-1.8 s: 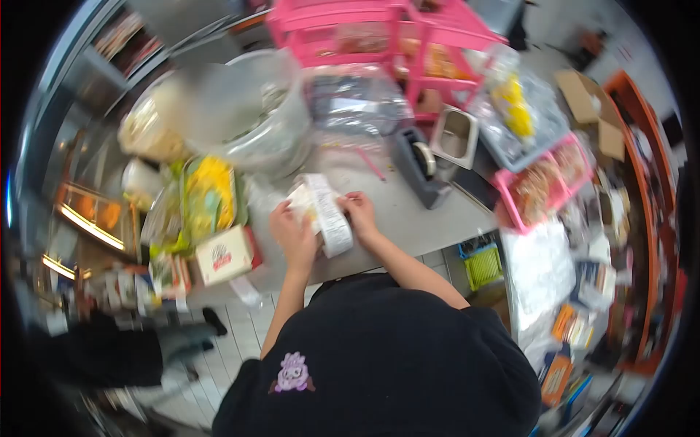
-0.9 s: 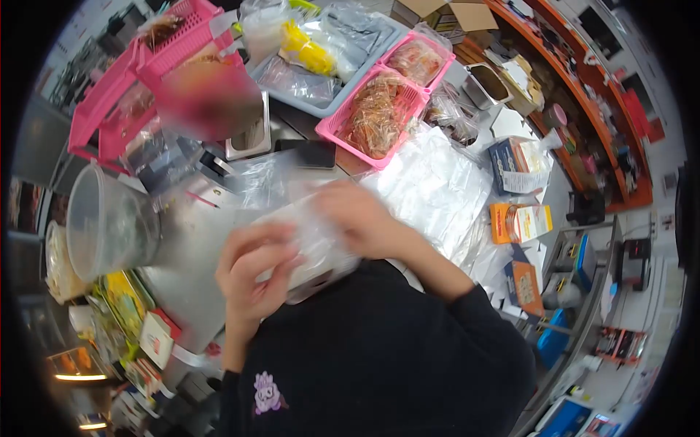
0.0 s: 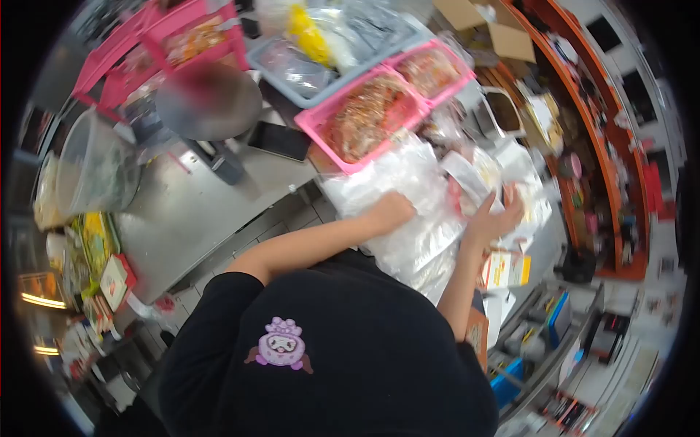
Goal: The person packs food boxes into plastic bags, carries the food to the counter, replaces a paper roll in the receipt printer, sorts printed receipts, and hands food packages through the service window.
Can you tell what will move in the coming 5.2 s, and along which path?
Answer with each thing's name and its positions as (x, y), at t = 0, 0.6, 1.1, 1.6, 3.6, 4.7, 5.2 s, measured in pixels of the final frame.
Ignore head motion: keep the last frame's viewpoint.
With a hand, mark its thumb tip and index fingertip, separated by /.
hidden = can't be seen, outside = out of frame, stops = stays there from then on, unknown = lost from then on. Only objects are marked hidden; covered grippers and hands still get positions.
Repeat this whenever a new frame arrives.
bagged food box with receipt: (477, 184) (464, 200) (458, 193) stops
clear plastic bag: hidden hidden hidden hidden (195, 175) (134, 217) (135, 221)
left hand: (407, 218)/(403, 216) (412, 194)/(415, 188) (431, 206)/(435, 197) (421, 186)/(420, 170) (186, 217)/(197, 201) (94, 267)/(94, 261) (116, 263)/(127, 256)
right hand: (499, 191)/(517, 189) (453, 220)/(456, 206) (436, 211)/(460, 206) (420, 192)/(441, 184) (222, 236)/(224, 161) (127, 202)/(127, 191) (124, 193)/(124, 178)

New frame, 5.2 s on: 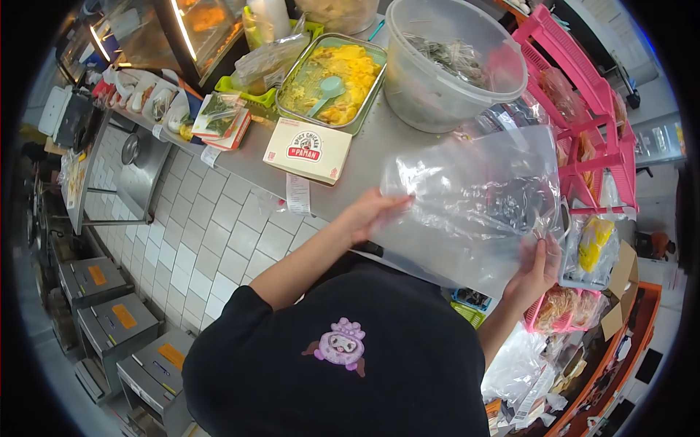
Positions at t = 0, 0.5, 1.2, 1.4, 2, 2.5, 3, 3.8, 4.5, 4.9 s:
cream and red food box: (307, 150) (307, 150) (307, 150) (307, 150) (415, 183) (420, 172) stops
clear plastic bag: (470, 208) (445, 215) (436, 114) (440, 77) (459, 63) stops
printed paper receipt: (297, 193) (297, 193) (297, 193) (297, 193) (333, 174) (324, 191) (354, 192) (469, 214) (476, 211) (477, 211)
pink pen: (487, 184) (487, 184) (487, 184) (487, 184) (487, 184) (487, 184) (487, 184) (487, 184) (496, 217) (492, 219)
left hand: (407, 196)/(411, 199) (444, 227)/(438, 198) (328, 140)/(312, 91) (281, 144)/(258, 124) (403, 206)/(386, 157) (332, 213)/(319, 190) (361, 209)/(353, 184) (462, 228)/(470, 202) (465, 238)/(472, 196) unknown
right hand: (542, 243)/(551, 233) (431, 234)/(436, 232) (554, 114)/(558, 104) (508, 62)/(526, 48) (380, 237)/(374, 224) (392, 245)/(384, 229) (448, 211)/(467, 196) (467, 245)/(470, 245) (487, 211)/(489, 211) (478, 216)/(481, 216)

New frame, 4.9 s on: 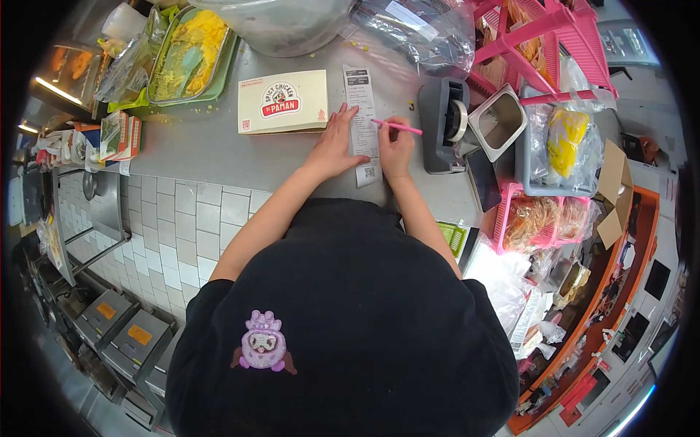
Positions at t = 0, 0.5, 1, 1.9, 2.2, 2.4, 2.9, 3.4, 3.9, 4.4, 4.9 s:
cream and red food box: (282, 103) (282, 103) (282, 103) (282, 103) (282, 103) (279, 101) (279, 95) (280, 86) (281, 92) (281, 92) (289, 90)
clear plastic bag: outside outside outside outside (167, 134) (194, 165) (202, 140) (214, 134) stops
pink pen: (398, 127) (391, 145) (404, 78) (391, 86) stops
right hand: (378, 128)/(382, 127) (383, 141)/(386, 140) (380, 107)/(393, 96) (217, 15)/(211, 1) (253, 149)/(227, 134) (300, 130)/(283, 106) (304, 118)/(296, 97) (299, 103)/(296, 86) (298, 127)/(292, 106) (309, 130)/(309, 117) (312, 129)/(320, 120)

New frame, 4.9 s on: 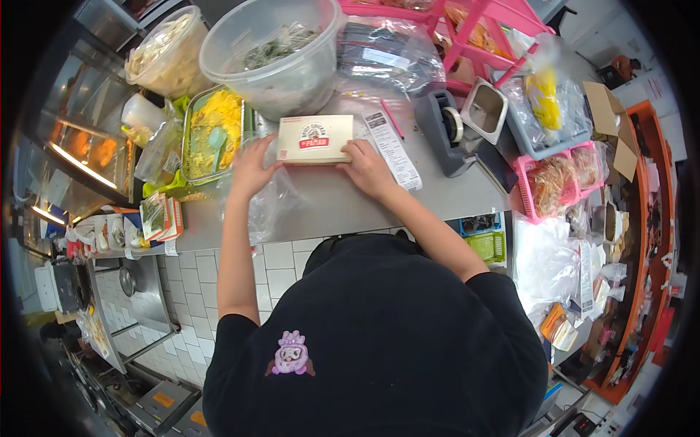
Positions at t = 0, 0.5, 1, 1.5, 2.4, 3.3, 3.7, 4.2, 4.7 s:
cream and red food box: (316, 139) (329, 137) (329, 137) (324, 137) (324, 138) (312, 136) (310, 141) (296, 125) (311, 207)
clear plastic bag: (262, 202) (262, 202) (262, 202) (262, 202) (262, 202) (262, 202) (272, 200) (288, 197) (285, 208)
left hand: (279, 162)/(274, 135) (460, 173)/(458, 156) (455, 174)/(454, 158) (324, 164)/(322, 158) (328, 166)/(325, 160) (324, 161)/(313, 145) (232, 193)/(214, 191) (247, 186)/(251, 169) (217, 221)/(225, 191)
right hand: (345, 166)/(349, 156) (466, 146)/(464, 154) (466, 184)/(466, 189) (362, 158)/(359, 166) (342, 158)/(340, 173) (342, 159)/(332, 145) (325, 166)/(288, 128) (289, 156)/(282, 73) (326, 229)/(288, 189)

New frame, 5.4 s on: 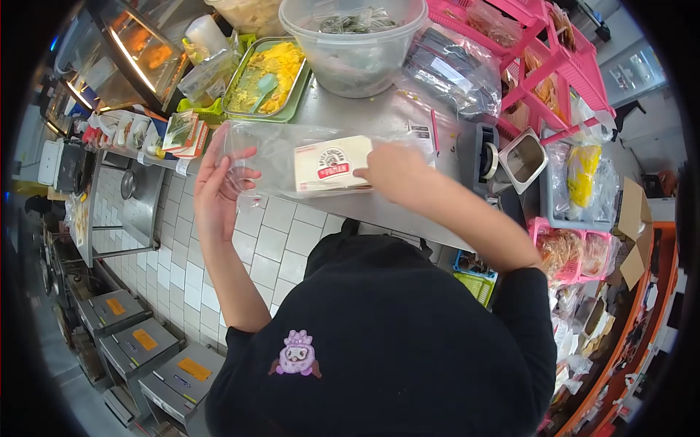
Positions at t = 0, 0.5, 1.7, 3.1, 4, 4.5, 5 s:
cream and red food box: (334, 165) (369, 178) (350, 164) (373, 177) stops
clear plastic bag: (301, 162) (383, 178) (352, 172) (356, 151) (363, 147) stops
thin clear plastic glove: hidden hidden hidden hidden hidden (477, 390) (553, 339)
left hand: (228, 157)/(227, 127) (389, 195)/(403, 147) (347, 177)/(375, 139) (305, 141)/(294, 83) (571, 221)/(576, 194) (545, 323)/(555, 323) (544, 330)/(560, 324)
right hand: (355, 195)/(365, 171) (433, 227)/(441, 215) (380, 198)/(382, 189) (458, 185)/(465, 183) (540, 372)/(543, 372) (469, 391)/(472, 394) (561, 343)/(573, 339)

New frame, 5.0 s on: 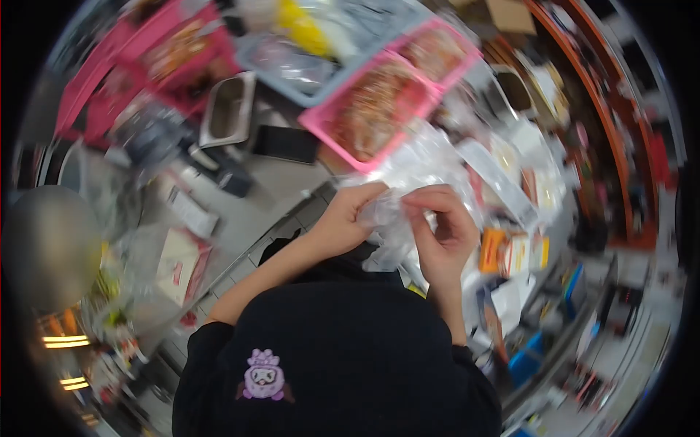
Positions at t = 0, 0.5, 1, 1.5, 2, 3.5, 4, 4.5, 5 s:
cream and red food box: (183, 265) (183, 265) (183, 265) (183, 265) (183, 265) (167, 258) (181, 267) (188, 268) (163, 253)
clear plastic bag: (148, 268) (148, 268) (138, 283) (136, 271) (138, 271) (181, 259) (181, 241) (200, 272) (199, 289)
thin clear plastic glove: (392, 224) (136, 259) (159, 282) hidden hidden hidden hidden hidden hidden
left hand: (380, 220)/(394, 189) (112, 320)/(89, 334) (114, 332)/(91, 324) (111, 327)/(90, 311) (109, 325)/(94, 310) (146, 300)/(117, 284) (165, 279)/(160, 268) (162, 295)/(156, 284) (159, 285)/(172, 275)
right hand: (404, 220)/(408, 201) (150, 258)/(129, 261) (168, 298)/(162, 288) (161, 310)/(162, 307) (153, 308)/(155, 305) (166, 286)/(161, 275) (163, 279)/(156, 263) (170, 290)/(162, 282) (138, 313)/(135, 306)

